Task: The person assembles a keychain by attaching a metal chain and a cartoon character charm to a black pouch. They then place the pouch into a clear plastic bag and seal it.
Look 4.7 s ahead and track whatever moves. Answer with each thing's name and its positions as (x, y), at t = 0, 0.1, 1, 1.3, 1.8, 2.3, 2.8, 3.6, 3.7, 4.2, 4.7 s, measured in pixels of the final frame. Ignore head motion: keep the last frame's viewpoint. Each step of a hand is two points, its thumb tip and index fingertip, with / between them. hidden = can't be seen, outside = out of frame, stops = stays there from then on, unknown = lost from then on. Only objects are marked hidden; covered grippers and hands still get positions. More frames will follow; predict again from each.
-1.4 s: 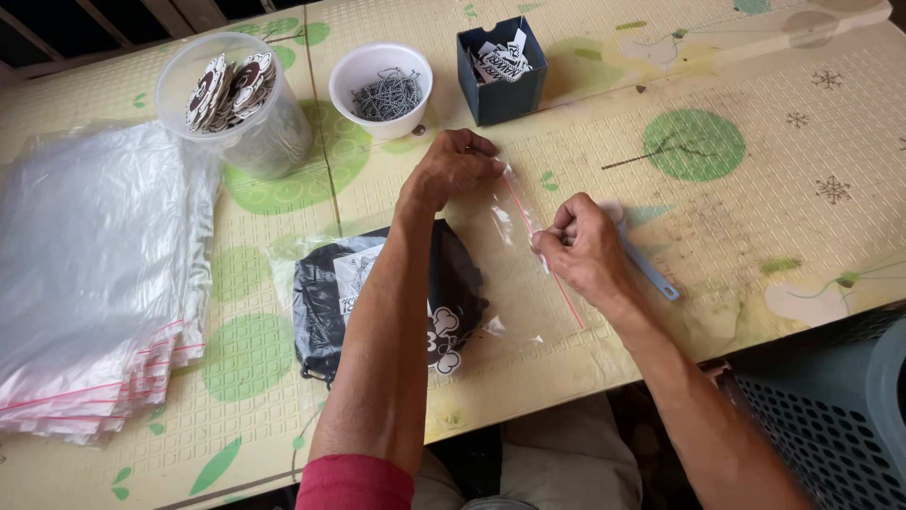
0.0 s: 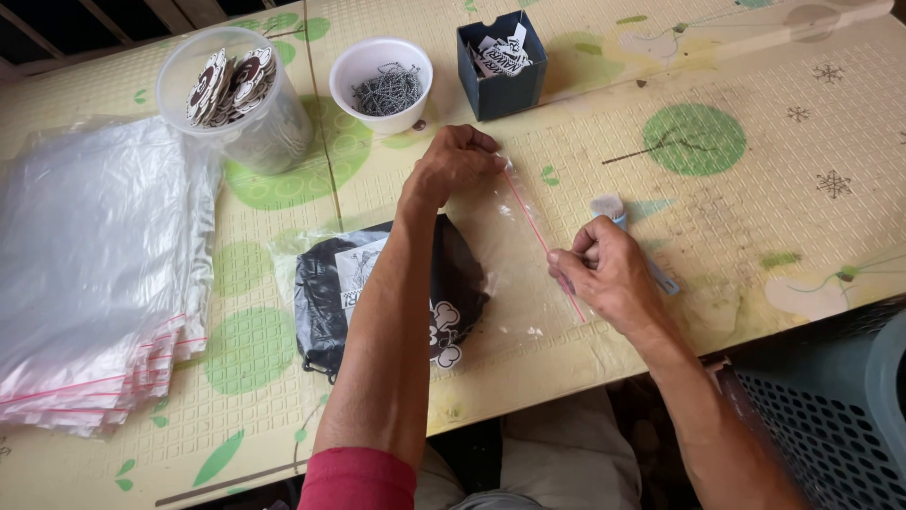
right hand: (557, 258)/(572, 249) (559, 261)/(575, 252) (569, 281)/(587, 272) (572, 284)/(585, 274) (573, 262)/(583, 253) (560, 262)/(582, 260) (560, 270)/(581, 265) (565, 276)/(587, 272) (567, 276)/(588, 272) (570, 280)/(587, 278) (574, 288)/(588, 276)

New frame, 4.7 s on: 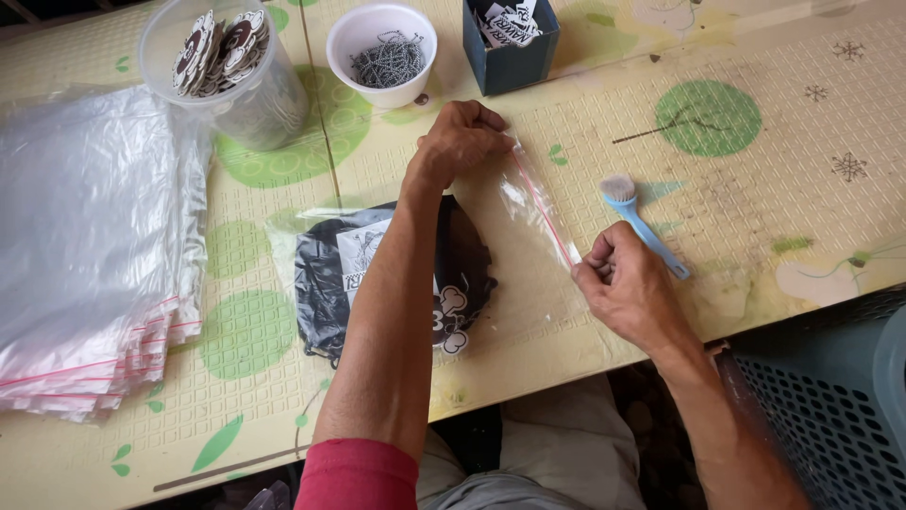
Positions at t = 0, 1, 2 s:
right hand: (583, 272)/(599, 259) (596, 281)/(614, 272) (608, 297)/(622, 291)

